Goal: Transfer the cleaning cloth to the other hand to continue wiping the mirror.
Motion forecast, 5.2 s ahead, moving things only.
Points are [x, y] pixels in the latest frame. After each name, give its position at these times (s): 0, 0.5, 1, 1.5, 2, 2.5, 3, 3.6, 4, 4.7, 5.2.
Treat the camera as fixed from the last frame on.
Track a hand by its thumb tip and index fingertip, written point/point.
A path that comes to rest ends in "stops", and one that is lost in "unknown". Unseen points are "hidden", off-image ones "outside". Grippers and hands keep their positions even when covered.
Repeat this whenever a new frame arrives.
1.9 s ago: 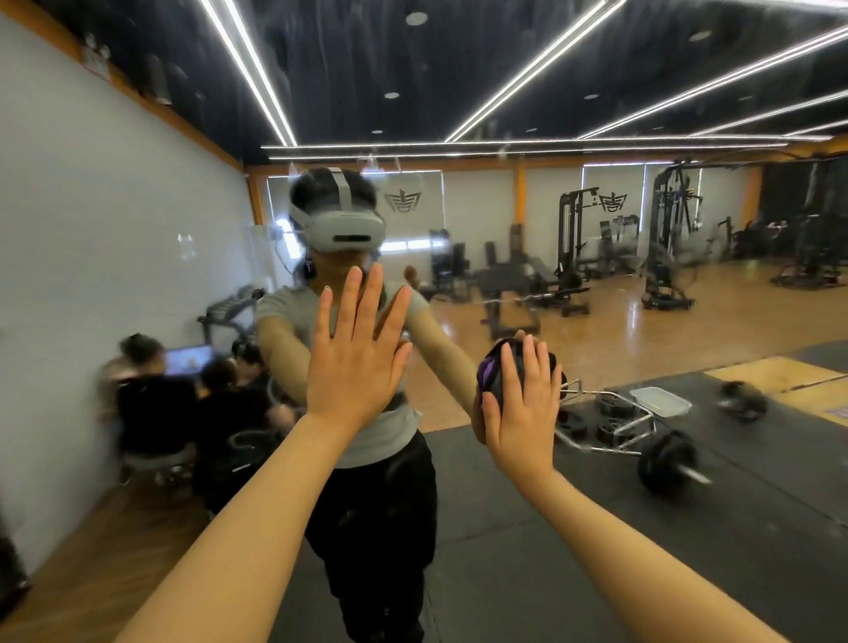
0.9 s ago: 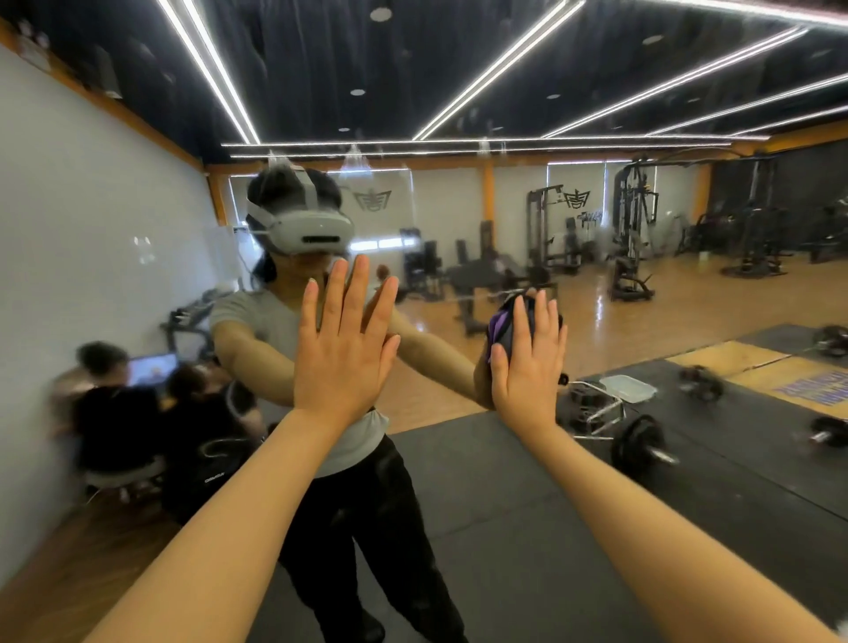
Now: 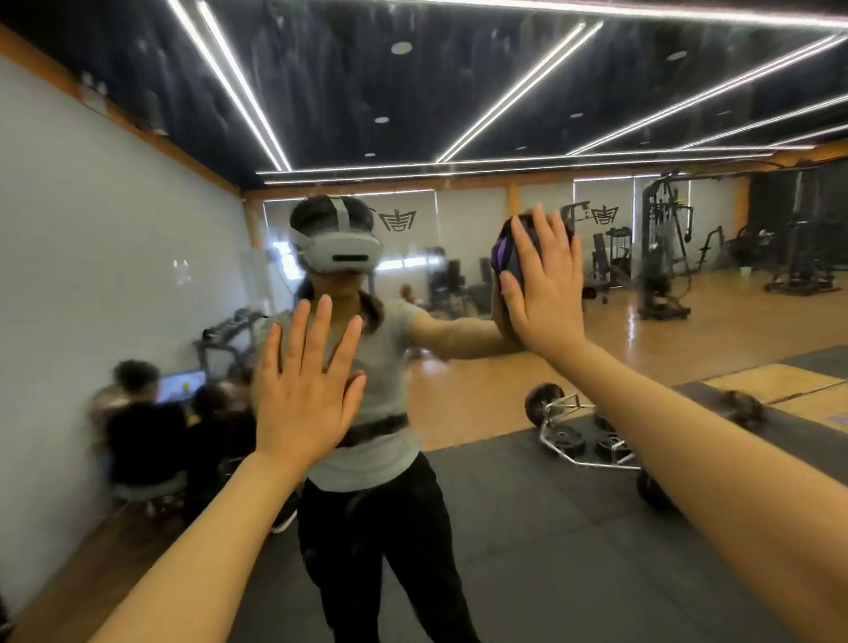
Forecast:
dark gray and purple cleaning cloth: [530, 249] [545, 354] [573, 224] [574, 313] [589, 299] [606, 271] [604, 370] [639, 264] [638, 333] [659, 234] [664, 297]
left hand: [362, 364]/[351, 308] [409, 366]/[396, 307] [499, 354]/[490, 302] [499, 354]/[488, 303] [502, 354]/[492, 303] [499, 354]/[491, 304] [501, 354]/[483, 305] [563, 359]/[555, 309] stops
right hand: [507, 267]/[519, 220] [517, 366]/[518, 322] [546, 240]/[551, 191] [549, 333]/[552, 287] [562, 319]/[564, 271] [582, 289]/[584, 244] [576, 388]/[581, 344] [615, 279]/[621, 235] [614, 348]/[618, 306] [636, 250]/[651, 206] [637, 306]/[648, 266]

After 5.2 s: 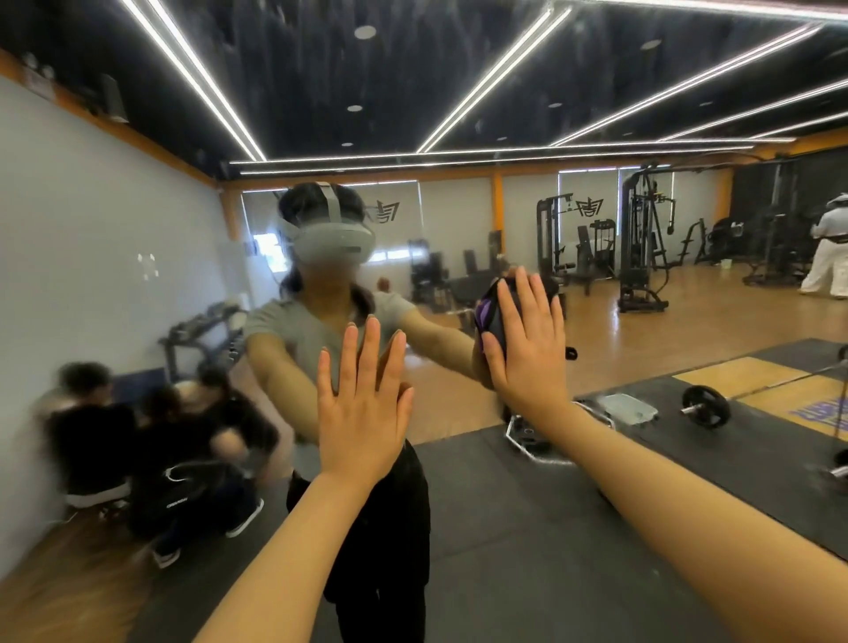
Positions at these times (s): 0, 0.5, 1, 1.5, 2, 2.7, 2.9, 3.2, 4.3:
dark gray and purple cleaning cloth: [517, 313] [516, 333] [514, 260] [503, 403] [548, 256] [567, 371] [572, 329] [584, 232] [621, 206]
left hand: [406, 381]/[390, 327] [406, 382]/[390, 329] [406, 383]/[391, 327] [407, 385]/[391, 328] [471, 389]/[464, 330] [498, 344]/[483, 291] [498, 344]/[486, 290] [498, 345]/[487, 290] [506, 342]/[483, 292]
right hand: [487, 324]/[503, 278] [489, 339]/[510, 298] [488, 269]/[509, 225] [474, 414]/[496, 369] [523, 271]/[538, 220] [538, 388]/[546, 341] [542, 344]/[550, 296] [558, 250]/[567, 201] [596, 223]/[607, 173]

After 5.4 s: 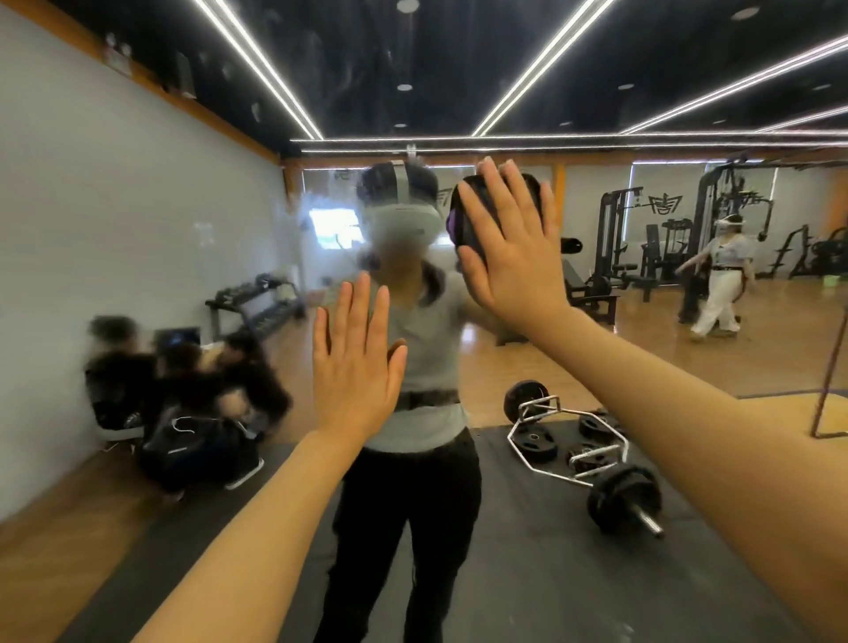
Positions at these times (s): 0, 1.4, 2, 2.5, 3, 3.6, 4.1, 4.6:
dark gray and purple cleaning cloth: [497, 216] [542, 318] [549, 346] [570, 198] [555, 355] [585, 251] [583, 319] [598, 261]
right hand: [462, 237]/[469, 181] [512, 337]/[519, 287] [519, 360]/[526, 309] [538, 216]/[561, 160] [524, 369]/[537, 320] [562, 263]/[590, 218] [555, 327]/[584, 281] [572, 268]/[607, 223]

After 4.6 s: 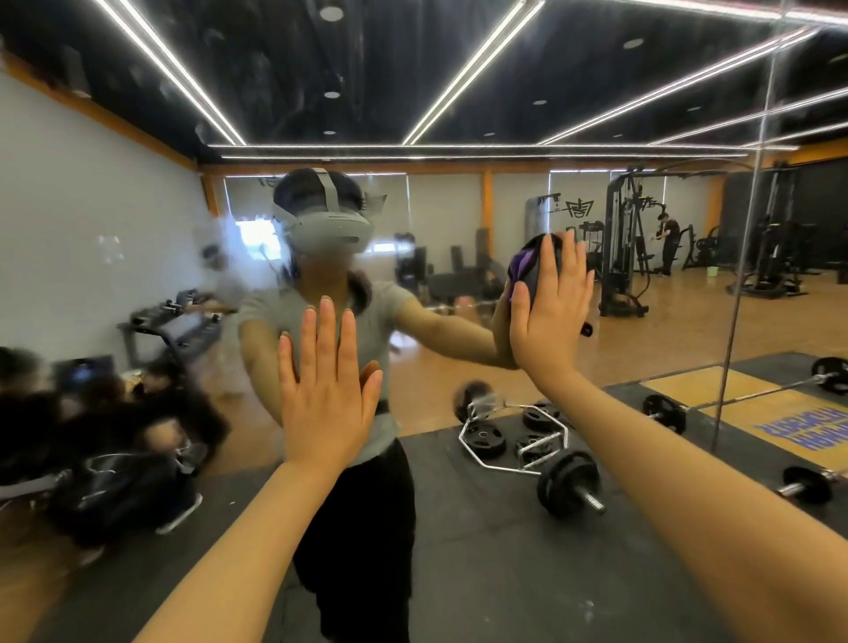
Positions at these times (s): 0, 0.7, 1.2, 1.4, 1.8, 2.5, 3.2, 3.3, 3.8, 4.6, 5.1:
dark gray and purple cleaning cloth: [545, 272] [566, 286] [585, 210] [588, 283] [602, 308] [594, 324] [650, 208] [646, 225] [624, 330] [662, 280] [691, 253]
left hand: [375, 361]/[337, 307] [374, 360]/[335, 308] [374, 355]/[333, 306] [408, 344]/[367, 298] [522, 324]/[487, 280] [527, 328]/[499, 286] stops
right hand: [523, 280]/[550, 237] [544, 297]/[564, 253] [561, 227]/[578, 179] [562, 301]/[569, 255] [575, 327]/[578, 278] [572, 343]/[572, 298] [626, 225]/[638, 176] [623, 241]/[635, 196] [598, 351]/[599, 306] [638, 296]/[647, 253] [666, 268]/[682, 222]

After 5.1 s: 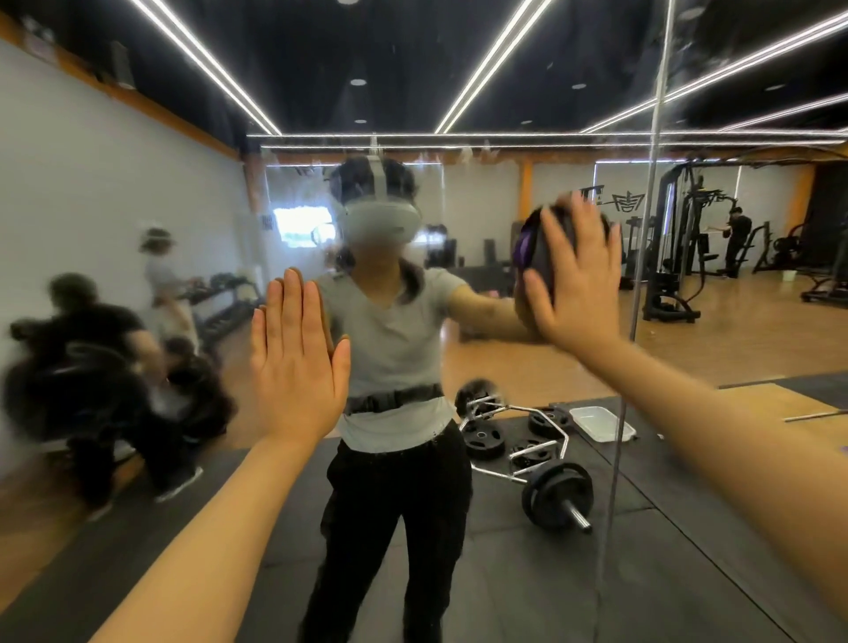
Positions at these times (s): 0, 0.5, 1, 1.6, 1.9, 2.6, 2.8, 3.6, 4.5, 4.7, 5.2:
dark gray and purple cleaning cloth: [559, 244] [576, 311] [530, 382] [493, 399] [564, 398] [399, 430] [513, 427] [361, 467] [330, 479] [354, 483] [558, 478]
left hand: [337, 331]/[294, 277] [338, 330]/[296, 274] [338, 329]/[298, 277] [341, 327]/[297, 277] [335, 331]/[296, 275] [230, 421]/[192, 373] [229, 421]/[188, 374] [232, 419]/[195, 372] stops
right hand: [527, 261]/[550, 204] [549, 328]/[574, 275] [499, 392]/[520, 348] [461, 414]/[481, 364] [543, 402]/[574, 368] [372, 447]/[372, 402] [494, 433]/[520, 394] [339, 488]/[324, 450] [319, 503]/[288, 470] [336, 505]/[314, 471] [541, 481]/[577, 454]

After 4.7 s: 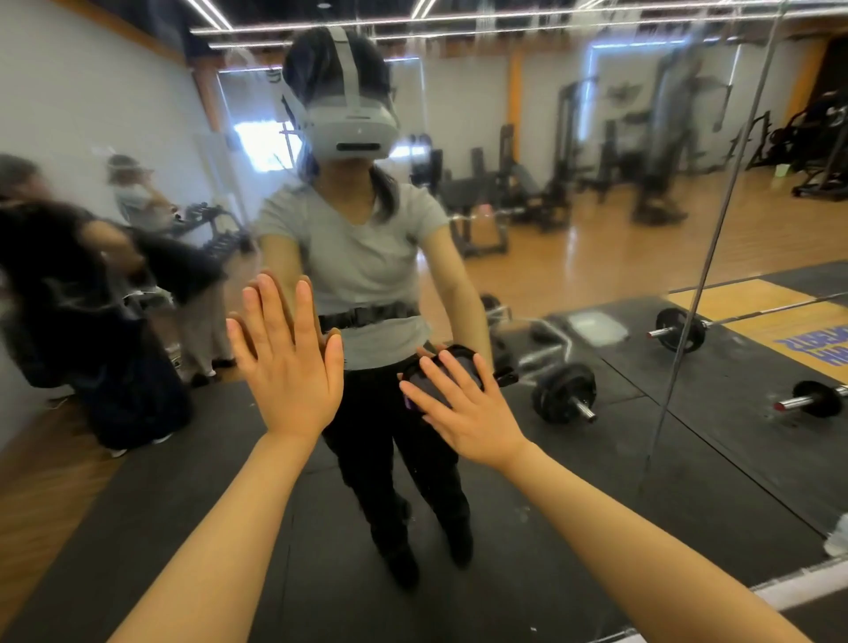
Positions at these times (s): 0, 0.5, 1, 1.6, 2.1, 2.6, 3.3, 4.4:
dark gray and purple cleaning cloth: [445, 379] [628, 362] [616, 351] [451, 344] [464, 353] [461, 357] [362, 306] [355, 385]
left hand: [331, 326]/[293, 279] [328, 326]/[291, 279] [327, 326]/[289, 279] [346, 358]/[321, 300] [427, 412]/[448, 362] [457, 377]/[468, 342] [366, 333]/[376, 287] [341, 407]/[391, 380]
right hand: [428, 401]/[409, 371] [615, 365]/[644, 340] [597, 355]/[633, 328] [442, 365]/[446, 316] [472, 374]/[466, 325] [525, 379]/[526, 331] [464, 365]/[471, 315] [455, 360]/[470, 314]

